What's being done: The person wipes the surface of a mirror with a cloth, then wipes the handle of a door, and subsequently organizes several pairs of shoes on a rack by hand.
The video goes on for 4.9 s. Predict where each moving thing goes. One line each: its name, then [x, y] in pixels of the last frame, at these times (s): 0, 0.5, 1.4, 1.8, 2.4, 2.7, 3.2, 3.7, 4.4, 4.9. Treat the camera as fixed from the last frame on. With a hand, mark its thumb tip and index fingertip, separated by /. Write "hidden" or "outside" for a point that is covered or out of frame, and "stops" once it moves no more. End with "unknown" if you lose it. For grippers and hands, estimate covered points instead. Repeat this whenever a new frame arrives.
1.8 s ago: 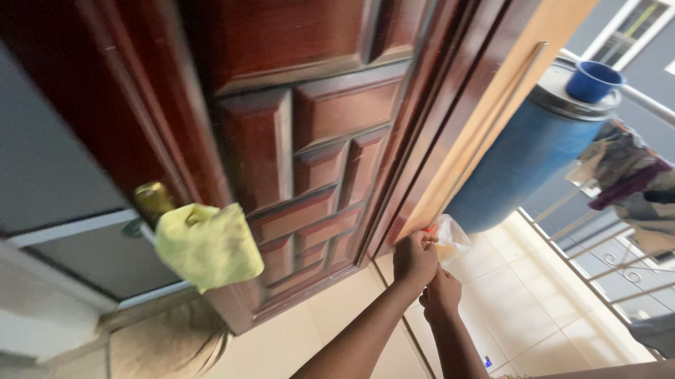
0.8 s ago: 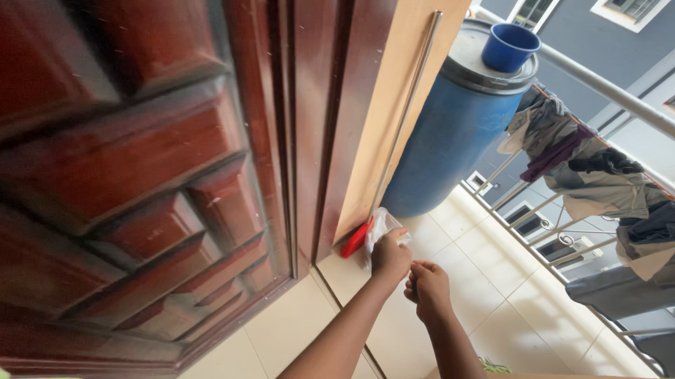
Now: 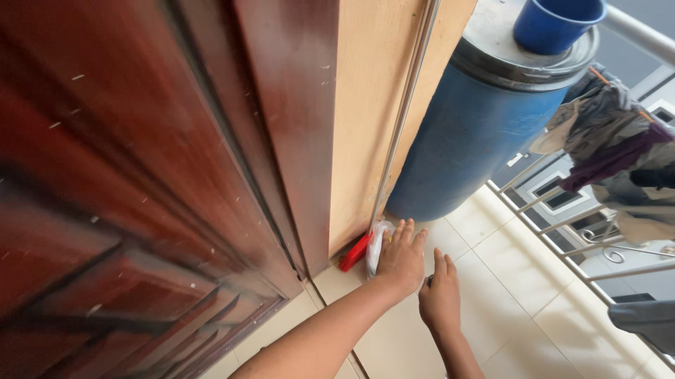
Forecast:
red broom with metal handle: [390, 158] [390, 158] [390, 158] [390, 158] [390, 158] [390, 158] [390, 158] [390, 158] [407, 113] [456, 75]
clear plastic bag of rubbish: [379, 245] [379, 245] [400, 248] [399, 260] [397, 269] [394, 259] [409, 247] stops
small dark piece of rubbish: [430, 281] [426, 254] hidden hidden [406, 252] [407, 252] [408, 252] hidden hidden hidden
left hand: [422, 251]/[423, 229] [414, 234]/[415, 214] [386, 233]/[382, 218] [387, 236]/[382, 227] [396, 228]/[396, 229] [404, 232]/[402, 219] [407, 215]/[411, 209] [404, 187]/[406, 180] [409, 120]/[400, 97] [448, 78]/[442, 46]
right hand: [431, 279]/[440, 249] [424, 258]/[427, 235] [391, 240]/[391, 229] [387, 241]/[388, 241] [399, 245]/[398, 249] [407, 237]/[399, 240] [421, 239]/[413, 249] [409, 205]/[405, 203] [394, 140]/[399, 131] [414, 130]/[429, 119]

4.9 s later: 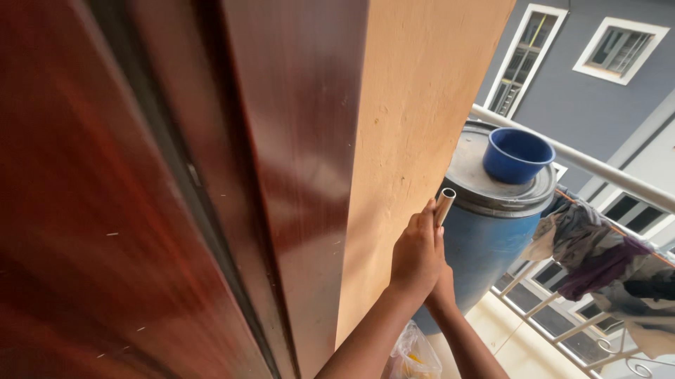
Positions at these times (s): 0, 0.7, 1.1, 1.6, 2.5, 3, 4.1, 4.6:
red broom with metal handle: [442, 211] hidden hidden outside hidden hidden hidden hidden
left hand: [438, 227]/[429, 199] [460, 301]/[460, 266] outside/[470, 354] outside outside outside unknown
right hand: [411, 262]/[423, 249] [420, 317]/[451, 278] outside/[475, 378] outside outside outside unknown

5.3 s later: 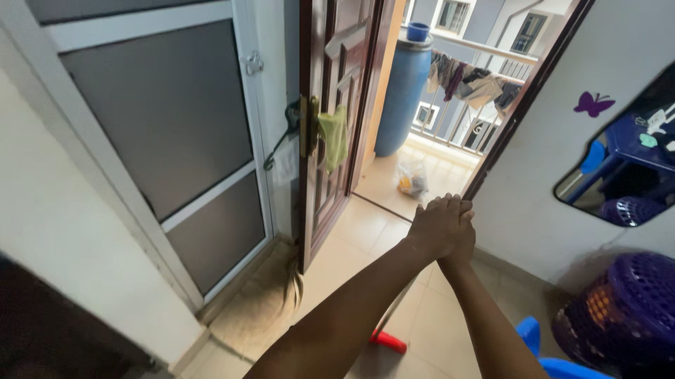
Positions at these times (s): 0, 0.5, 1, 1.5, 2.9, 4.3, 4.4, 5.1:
red broom with metal handle: [390, 311] outside outside outside hidden hidden hidden hidden
left hand: [469, 215]/[459, 207] [495, 310]/[485, 292] outside outside unknown
right hand: [426, 223]/[439, 222] [437, 297]/[447, 295] outside/[448, 370] outside unknown

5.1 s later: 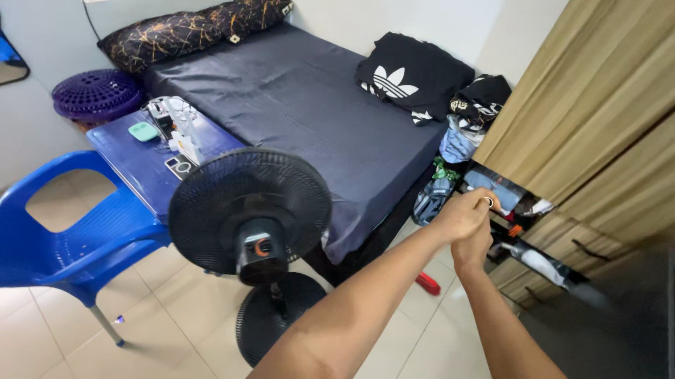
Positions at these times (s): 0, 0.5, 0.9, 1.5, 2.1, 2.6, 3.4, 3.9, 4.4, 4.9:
red broom with metal handle: [427, 282] [437, 218] [446, 220] [463, 229] [483, 241] [471, 257] [432, 316] [461, 327] [484, 301] [482, 326]
left hand: [485, 200]/[495, 204] [499, 205]/[502, 197] [507, 219]/[509, 210] [526, 225]/[523, 217] [555, 245]/[554, 235] [565, 241]/[567, 230] [520, 253]/[529, 242] [533, 281]/[543, 271] [567, 324]/[578, 314] [595, 341]/[607, 327]
right hand: [458, 211]/[470, 207] [477, 208]/[474, 205] [485, 223]/[486, 222] [503, 226]/[504, 225] [532, 243]/[532, 241] [538, 238]/[538, 243] [513, 252]/[522, 260] [528, 270]/[533, 279] [538, 306]/[546, 319] [570, 323]/[570, 334]

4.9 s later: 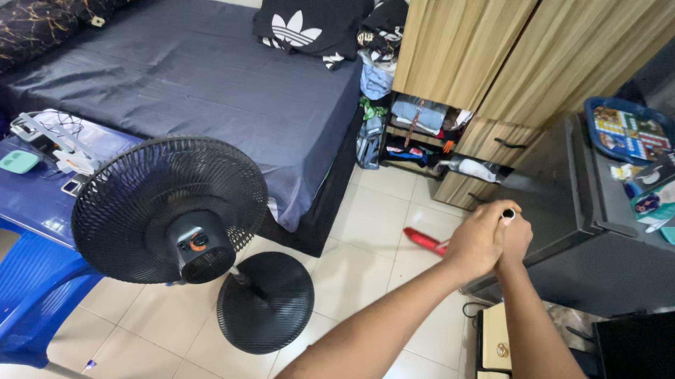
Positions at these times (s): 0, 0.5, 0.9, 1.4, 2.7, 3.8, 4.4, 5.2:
red broom with metal handle: [426, 241] [417, 328] [375, 320] [282, 285] outside outside outside outside
left hand: [507, 221]/[515, 206] [506, 213]/[510, 195] [461, 201]/[466, 184] [360, 249]/[367, 225] outside/[365, 367] outside outside outside
right hand: [497, 212]/[500, 222] [495, 204]/[501, 219] [462, 191]/[472, 207] [399, 216]/[402, 217] [379, 331]/[399, 309] outside outside outside

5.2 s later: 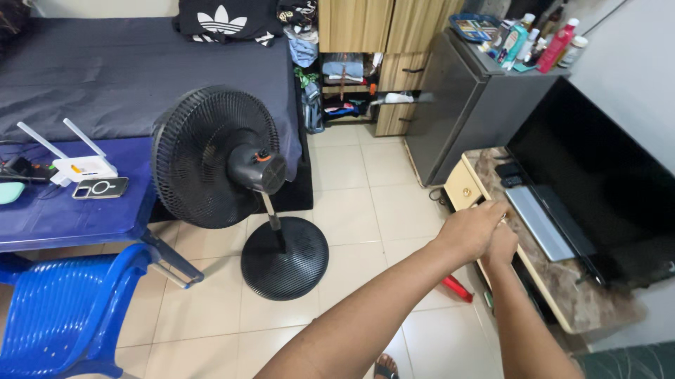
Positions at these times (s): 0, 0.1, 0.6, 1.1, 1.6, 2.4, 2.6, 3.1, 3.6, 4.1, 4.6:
red broom with metal handle: [456, 286] [446, 299] [387, 364] [356, 375] [333, 299] outside outside outside outside [430, 378] [430, 372]
left hand: [493, 225]/[504, 212] [488, 232]/[503, 216] [483, 250]/[496, 230] [475, 231]/[471, 210] [412, 291]/[406, 273] [498, 309]/[486, 286] [522, 295]/[504, 269] [582, 283]/[561, 247] [557, 365]/[557, 339] outside/[553, 359] outside
right hand: [483, 223]/[489, 226] [479, 231]/[485, 236] [455, 248]/[466, 237] [425, 229]/[438, 210] [392, 257]/[401, 245] [427, 279]/[438, 261] [441, 300]/[447, 270] [498, 274]/[503, 283] [528, 305]/[528, 307] [522, 369]/[558, 369] outside/[557, 362]

